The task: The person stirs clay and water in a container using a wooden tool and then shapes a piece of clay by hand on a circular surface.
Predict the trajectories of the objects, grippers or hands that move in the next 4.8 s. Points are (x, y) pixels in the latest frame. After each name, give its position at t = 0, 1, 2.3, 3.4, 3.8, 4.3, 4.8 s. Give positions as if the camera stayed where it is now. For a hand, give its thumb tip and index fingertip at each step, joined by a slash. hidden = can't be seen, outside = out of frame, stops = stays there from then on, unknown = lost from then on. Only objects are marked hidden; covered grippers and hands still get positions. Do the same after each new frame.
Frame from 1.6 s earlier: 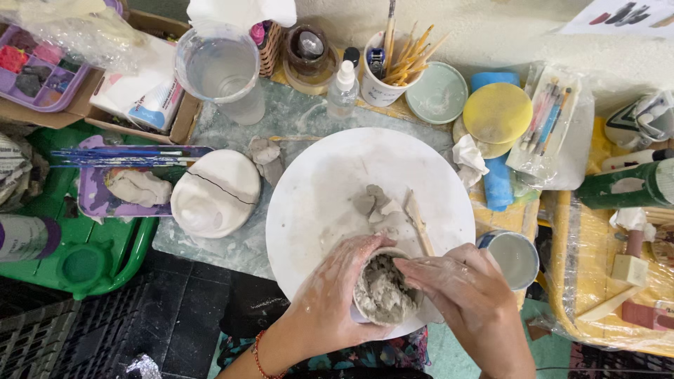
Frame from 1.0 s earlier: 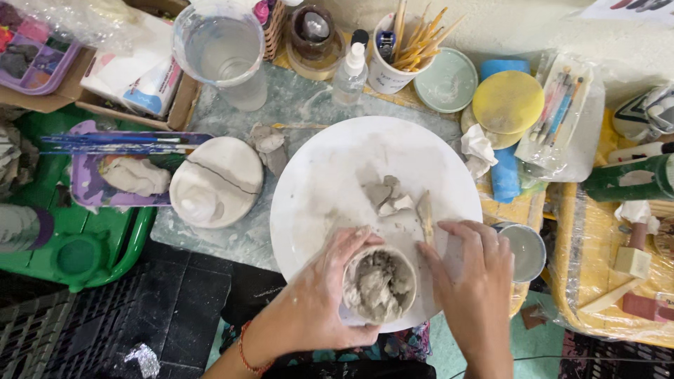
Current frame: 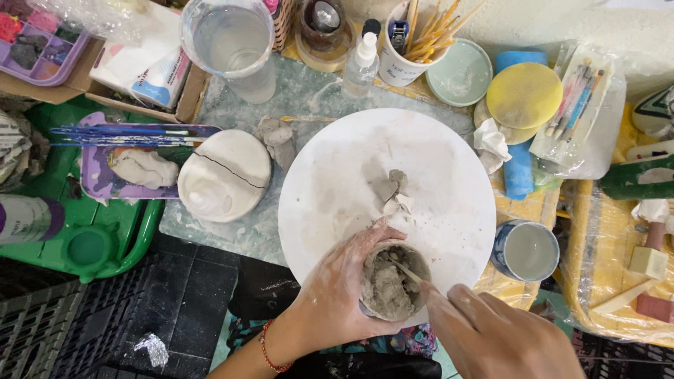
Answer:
small cup of wet clay: (394, 281) (386, 275) (384, 266) stops
wooden modelling tool: (419, 281) (424, 281) (396, 284) (405, 288) (394, 284) (397, 288) (403, 281)
left hand: (410, 327)/(380, 221) (400, 327)/(370, 217) (386, 309)/(383, 220) (382, 308)/(382, 227) (381, 306)/(379, 228) (379, 310)/(381, 227) (379, 304)/(381, 227)
right hand: (449, 322)/(432, 284) (544, 313)/(499, 337) (492, 305)/(480, 317) (534, 339)/(506, 346) (490, 322)/(473, 326) (501, 337)/(472, 340) (524, 318)/(485, 321)

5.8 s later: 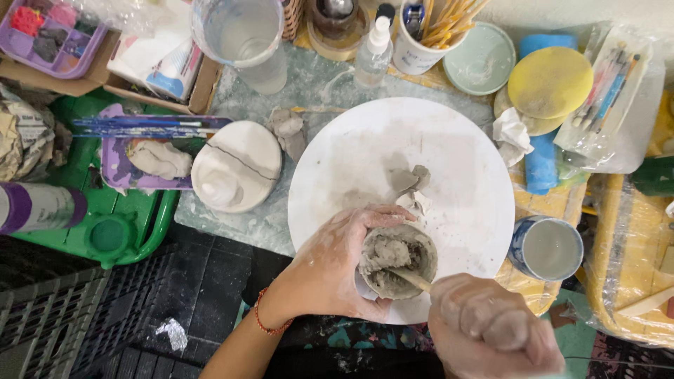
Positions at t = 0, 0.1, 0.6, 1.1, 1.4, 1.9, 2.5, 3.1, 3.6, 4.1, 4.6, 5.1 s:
left hand: (393, 305)/(392, 221) (391, 303)/(393, 221) (391, 303)/(393, 223) (390, 300)/(393, 220) (389, 301)/(392, 222) (391, 298)/(393, 220) (393, 301)/(395, 221) (390, 303)/(393, 220) (391, 301)/(396, 222) (391, 301)/(395, 219) (407, 303)/(391, 227) (402, 303)/(392, 227)
right hand: (532, 331)/(503, 338) (539, 311)/(497, 325) (540, 291)/(496, 316) (527, 286)/(484, 309) (559, 318)/(503, 318) (517, 285)/(489, 303) (534, 301)/(495, 323) (533, 315)/(486, 320) (534, 292)/(500, 310) (547, 287)/(502, 314) (548, 303)/(503, 328) (549, 280)/(510, 306)

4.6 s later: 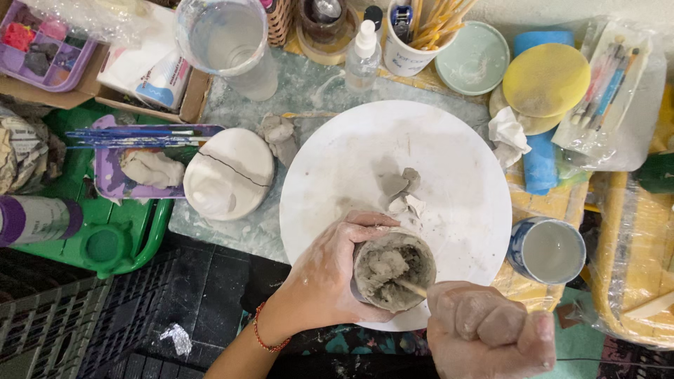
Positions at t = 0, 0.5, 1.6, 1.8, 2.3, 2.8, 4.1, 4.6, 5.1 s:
small cup of wet clay: (394, 271) (395, 274) (398, 267) (398, 268) (397, 271) (397, 271) (402, 282) stops
wooden modelling tool: (415, 288) (418, 282) (428, 274) (416, 256) (425, 267) (432, 271) (432, 277) (438, 278) (431, 282)
left hand: (400, 312)/(381, 235) (395, 313)/(381, 236) (407, 313)/(382, 212) (405, 315)/(381, 206) (408, 312)/(388, 220) (405, 314)/(389, 222) (424, 328)/(385, 240) (421, 320)/(377, 242) (419, 323)/(383, 241)
right hand: (545, 312)/(501, 337) (545, 288)/(507, 314) (497, 335)/(488, 352) (496, 307)/(480, 324) (499, 317)/(477, 335) (481, 323)/(484, 350) (592, 323)/(518, 356) (589, 313)/(518, 338) (590, 330)/(510, 345)

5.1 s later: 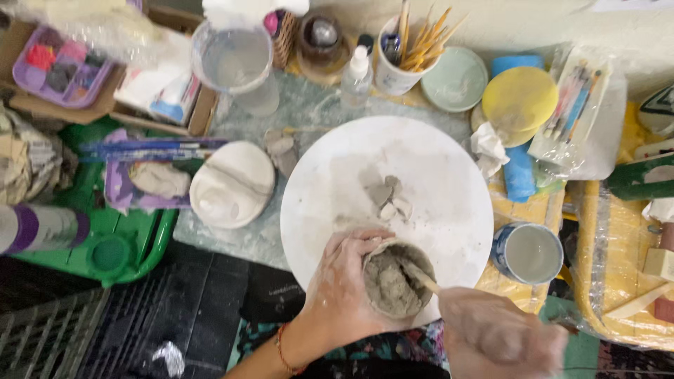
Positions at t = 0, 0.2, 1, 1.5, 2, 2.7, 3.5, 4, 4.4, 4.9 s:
wooden modelling tool: (425, 280) (422, 276) (419, 275) (436, 288) (434, 281) (413, 287) (417, 285) (420, 285) (421, 282) (419, 271)
left hand: (415, 318)/(380, 241) (419, 320)/(378, 240) (412, 320)/(381, 238) (423, 316)/(392, 232) (417, 316)/(392, 232) (407, 326)/(381, 236) (406, 323)/(381, 235) (415, 325)/(382, 235) (406, 331)/(394, 236) (395, 323)/(394, 236)
right hand: (567, 316)/(499, 336) (551, 311)/(485, 330) (500, 318)/(464, 331) (445, 339)/(447, 327) (547, 328)/(512, 334) (445, 369)/(465, 367) (474, 349)/(485, 361) (506, 343)/(497, 364) (515, 347)/(506, 353) (519, 336)/(504, 343)

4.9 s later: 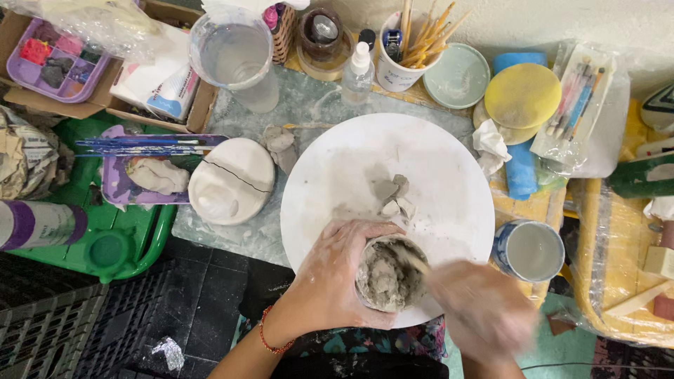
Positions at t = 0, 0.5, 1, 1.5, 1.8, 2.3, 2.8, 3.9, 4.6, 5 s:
wooden modelling tool: (418, 264) (415, 269) (416, 269) (416, 267) (428, 281) (413, 263) (400, 272) (412, 288) (433, 309) (428, 336)
left hand: (394, 317)/(393, 229) (392, 319)/(391, 230) (392, 318)/(390, 227) (392, 319)/(391, 229) (391, 320)/(389, 228) (389, 321)/(392, 226) (393, 322)/(392, 228) (401, 327)/(397, 230) (412, 330)/(389, 234) (406, 327)/(388, 241)
right hand: (518, 329)/(503, 336) (512, 347)/(498, 349) (510, 338)/(508, 343) (519, 350)/(508, 345) (568, 367)/(529, 354) (500, 310)/(493, 321) (464, 351)/(456, 350) (401, 348)/(426, 353) (479, 370)/(462, 351) (411, 221)/(413, 199)

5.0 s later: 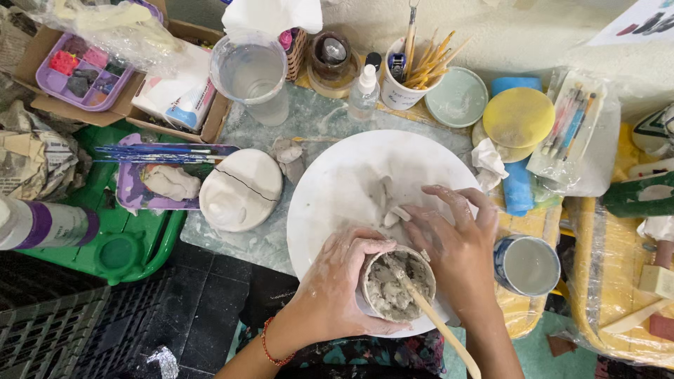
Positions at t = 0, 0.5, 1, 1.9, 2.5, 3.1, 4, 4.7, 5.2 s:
small cup of wet clay: (398, 284) (386, 292) stops
pale piece of clay: (401, 214) (438, 261) (416, 259) (374, 256) (366, 252) (365, 244) (372, 248) (370, 258) (371, 249)
left hand: (404, 329)/(388, 245) (390, 350)/(382, 234) (410, 286)/(396, 277) (373, 253)/(369, 252) (364, 245)/(361, 251) (361, 237)/(364, 247) (363, 246)/(364, 223) (363, 252)/(370, 252) (364, 256)/(368, 230)
right hand: (411, 228)/(412, 208) (448, 256)/(438, 253) (407, 286)/(417, 280) (397, 286)/(424, 280) (417, 299)/(407, 285) (394, 286)/(410, 271) (414, 289)/(415, 272) (424, 302)/(426, 278) (430, 324)/(453, 331)

